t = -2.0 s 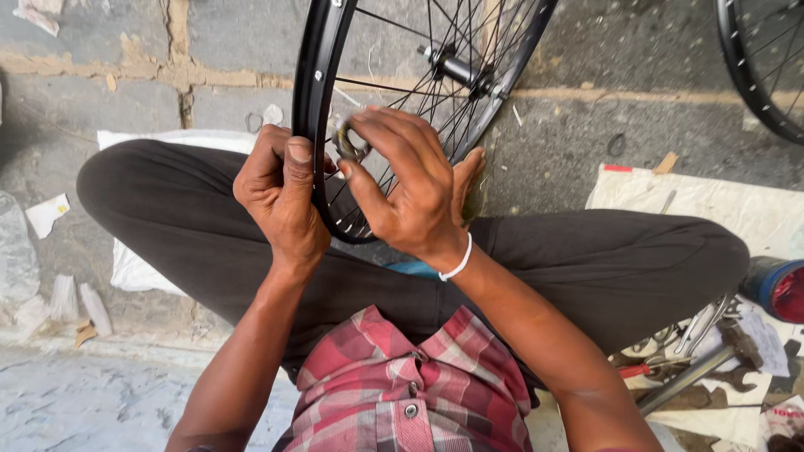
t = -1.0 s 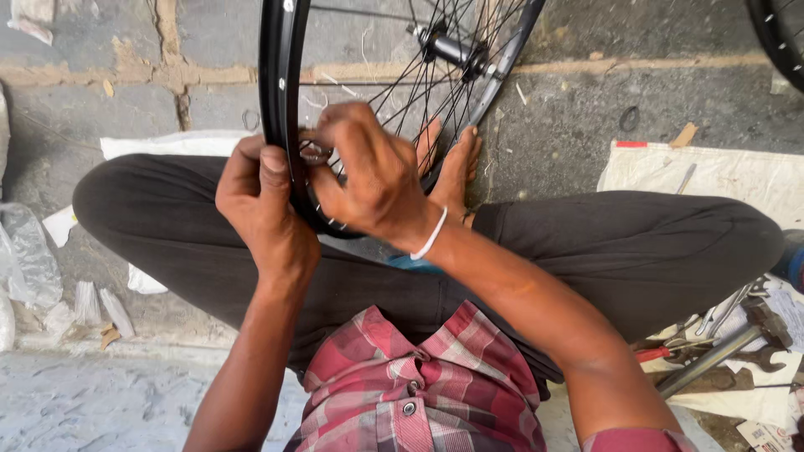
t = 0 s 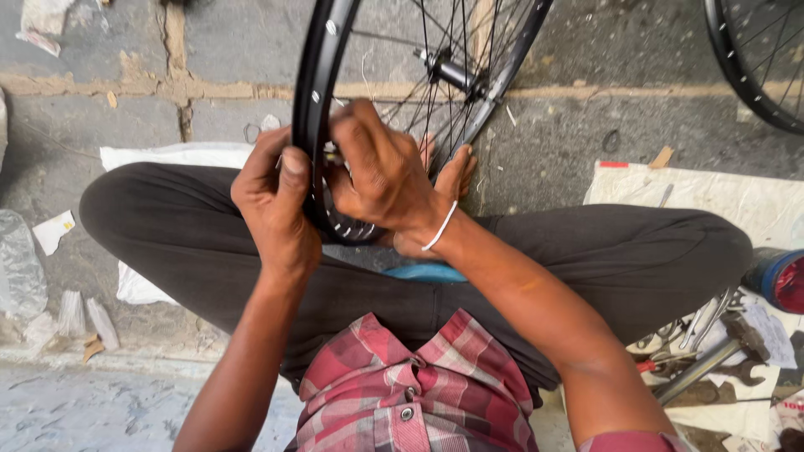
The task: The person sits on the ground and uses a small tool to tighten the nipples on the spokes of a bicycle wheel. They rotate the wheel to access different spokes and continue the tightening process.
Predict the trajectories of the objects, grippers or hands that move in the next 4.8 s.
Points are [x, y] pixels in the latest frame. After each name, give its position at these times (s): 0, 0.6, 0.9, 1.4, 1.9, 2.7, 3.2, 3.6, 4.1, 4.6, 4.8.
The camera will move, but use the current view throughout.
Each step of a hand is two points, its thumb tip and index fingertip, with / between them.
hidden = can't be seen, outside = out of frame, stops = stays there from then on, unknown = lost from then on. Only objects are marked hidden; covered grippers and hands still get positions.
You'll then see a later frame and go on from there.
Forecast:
black spoked bicycle wheel: [456, 74] [432, 85] [427, 88] [417, 89] [437, 83] [446, 77] [449, 79] [450, 77] [440, 81] stops
small round metal spoke wrench: [333, 141] [375, 139] [314, 178] [314, 184] [325, 171] [341, 171] [331, 170] [337, 167] [330, 166] [327, 160] [326, 168]
left hand: [298, 156]/[314, 145] [285, 161]/[317, 188] [275, 180]/[290, 189] [278, 178]/[295, 180] [288, 177]/[304, 174] [304, 161]/[322, 160] [296, 161]/[309, 168] [298, 165]/[315, 169] [287, 167]/[304, 186] [287, 162]/[307, 168] [284, 162]/[294, 161]
right hand: [337, 153]/[334, 135] [372, 162]/[378, 132] [325, 200]/[312, 167] [320, 199]/[324, 169] [340, 185]/[336, 153] [341, 167]/[344, 150] [337, 161]/[334, 145] [344, 174]/[342, 157] [330, 191]/[329, 148] [334, 181]/[333, 133] [337, 174]/[330, 149]

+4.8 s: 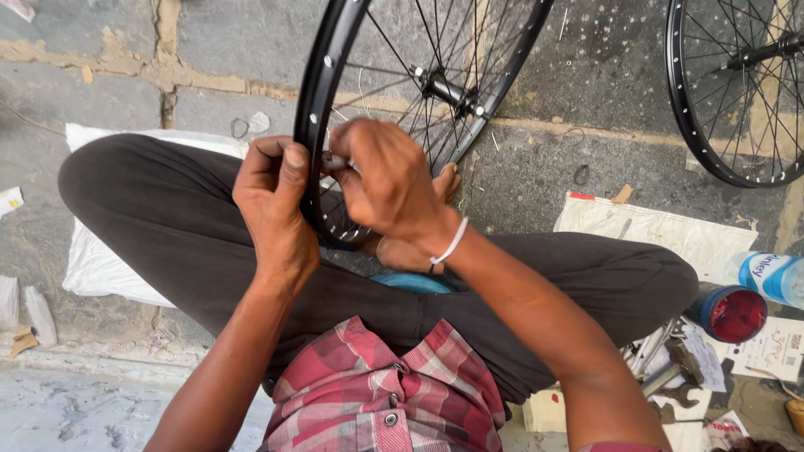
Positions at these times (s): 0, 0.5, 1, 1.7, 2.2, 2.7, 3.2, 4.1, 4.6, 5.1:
black spoked bicycle wheel: [448, 92] [456, 100] [451, 101] [451, 98] [449, 98] [458, 102] [452, 110] [451, 104] [450, 106] [452, 96]
small round metal spoke wrench: [333, 162] [341, 167] [310, 142] [293, 147] [300, 144] [313, 147] [379, 122] [324, 169] [324, 171] [321, 159]
left hand: [297, 151]/[304, 151] [278, 130]/[303, 155] [265, 134]/[287, 161] [257, 139]/[262, 123] [256, 138]/[264, 125] [274, 138]/[285, 144] [293, 89]/[312, 132] [282, 161]/[292, 156] [283, 157]/[297, 159] [288, 154]/[304, 170]
right hand: [342, 170]/[340, 144] [345, 178]/[352, 151] [322, 167]/[306, 113] [302, 166]/[290, 112] [320, 157]/[309, 121] [314, 159]/[300, 104] [368, 146]/[382, 123] [340, 176]/[328, 147] [339, 192]/[332, 163] [334, 178]/[339, 154]

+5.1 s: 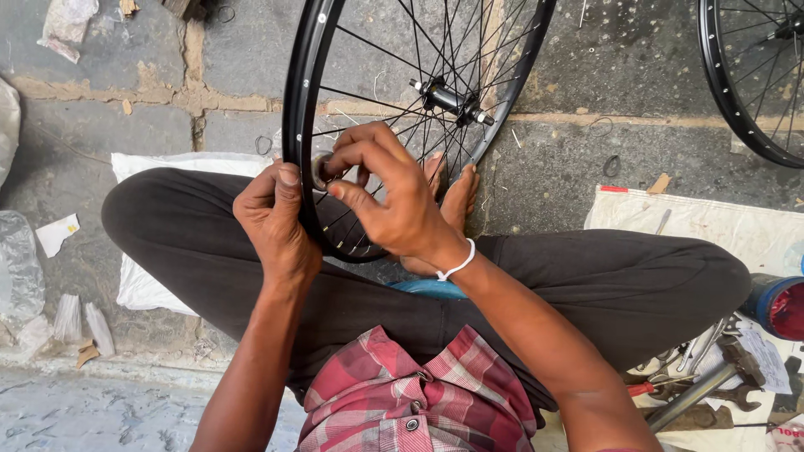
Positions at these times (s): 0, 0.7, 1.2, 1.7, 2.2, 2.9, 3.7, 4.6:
small round metal spoke wrench: [322, 172] [330, 168] [329, 177] [357, 154] [323, 169] [331, 164] [336, 160] [374, 159]
left hand: [289, 169]/[309, 182] [298, 168]/[319, 157] [296, 161]/[316, 158] [292, 162]/[302, 176] [285, 166]/[299, 172] [295, 168]/[318, 151] [298, 151]/[317, 155] [305, 153]/[318, 179]
right hand: [335, 190]/[338, 166] [343, 181]/[340, 162] [341, 177]/[338, 161] [348, 179]/[351, 140] [334, 188]/[330, 165] [337, 175]/[344, 155] [342, 172]/[346, 155] [371, 178]/[372, 141]

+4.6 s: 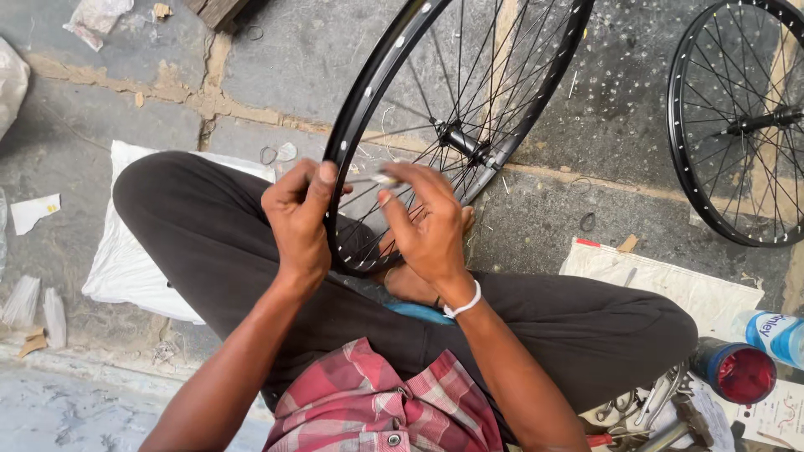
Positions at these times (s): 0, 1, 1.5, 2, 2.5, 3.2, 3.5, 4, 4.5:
small round metal spoke wrench: [384, 180] [357, 187] [353, 191] [364, 186] [371, 175] [366, 179] [357, 188] [361, 190] [380, 158]
left hand: [326, 166]/[331, 191] [324, 172]/[345, 185] [325, 179]/[335, 189] [334, 180]/[347, 189] [335, 178]/[344, 185] [334, 173]/[342, 194] [322, 178]/[332, 196] [331, 171]/[336, 195] [320, 161]/[328, 192]
right hand: [380, 196]/[384, 164] [350, 210]/[361, 186] [355, 200]/[358, 180] [359, 205]/[358, 192] [372, 182]/[374, 170] [358, 211]/[366, 194] [348, 202]/[347, 166] [354, 208]/[367, 187] [372, 174]/[375, 142]

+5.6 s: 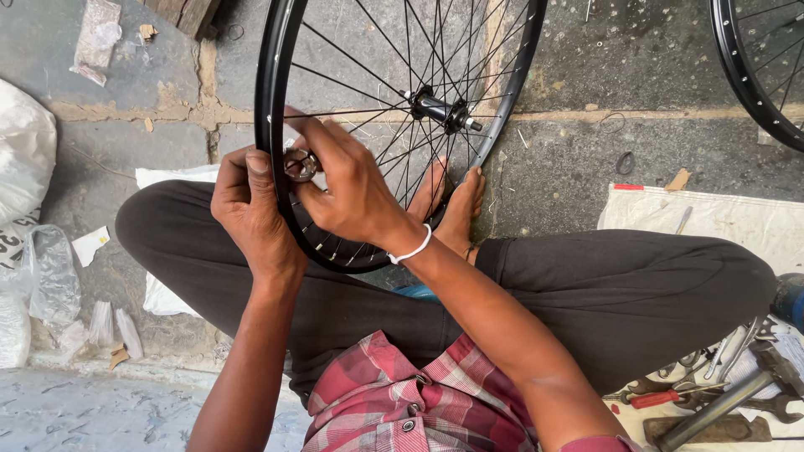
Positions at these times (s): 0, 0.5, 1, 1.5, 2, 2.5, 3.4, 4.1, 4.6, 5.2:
black spoked bicycle wheel: [438, 109] [434, 112] [423, 116] [437, 116] [435, 115] [440, 107] [437, 111] [437, 107] [426, 123] [444, 114]
small round metal spoke wrench: [300, 164] [308, 166] [314, 165] [350, 179] [318, 193] [323, 183] [326, 186] [319, 178] [317, 184] [325, 182]
left hand: [255, 158]/[275, 159] [270, 159]/[286, 159] [273, 152]/[277, 148] [300, 174]/[313, 201] [280, 177]/[296, 181] [280, 176]/[299, 178] [289, 171]/[310, 169] [287, 172]/[307, 172] [275, 143]/[290, 175] [286, 184]/[291, 178]
right hand: [298, 181]/[287, 126] [317, 188]/[307, 152] [311, 189]/[302, 156] [352, 190]/[348, 153] [331, 212]/[325, 186] [324, 199]/[320, 153] [332, 185]/[330, 164] [324, 181]/[323, 164] [321, 201]/[322, 175] [329, 196]/[331, 166]

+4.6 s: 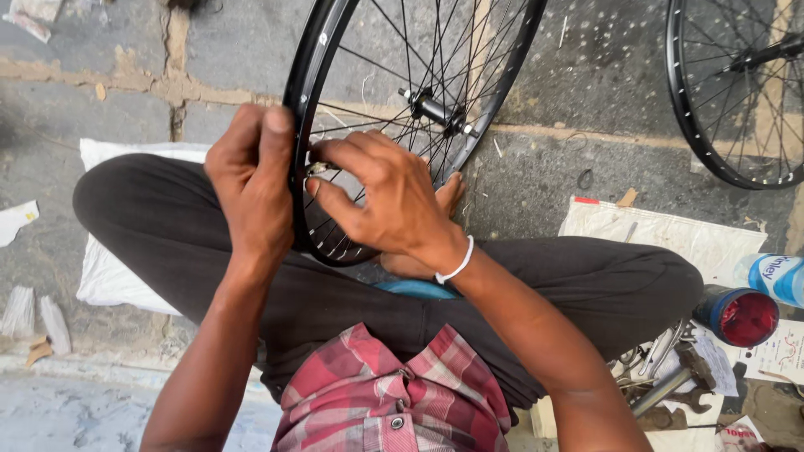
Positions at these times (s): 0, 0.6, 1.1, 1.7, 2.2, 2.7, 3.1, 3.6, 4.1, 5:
black spoked bicycle wheel: [437, 110] [452, 104] [446, 108] [438, 100] [445, 90] [460, 86] [463, 100] [454, 99] [441, 98] [447, 103]
small round metal spoke wrench: [317, 166] [325, 164] [320, 171] [308, 171] [312, 155] [327, 147] [341, 151] [330, 175] [320, 175] [334, 174]
left hand: [278, 117]/[286, 153] [283, 163]/[284, 157] [284, 169]/[299, 166] [275, 160]/[291, 163] [271, 155]/[293, 165] [294, 153]/[300, 141] [301, 147]/[317, 163] [295, 173]/[307, 186] [284, 171]/[300, 179] [306, 167]/[317, 166]
right hand: [321, 184]/[323, 156] [329, 179]/[333, 148] [325, 189]/[331, 171] [332, 178]/[309, 135] [313, 161]/[323, 154] [328, 157]/[334, 138] [331, 177]/[344, 155] [345, 207]/[338, 160] [328, 199]/[317, 146] [338, 179]/[345, 159]

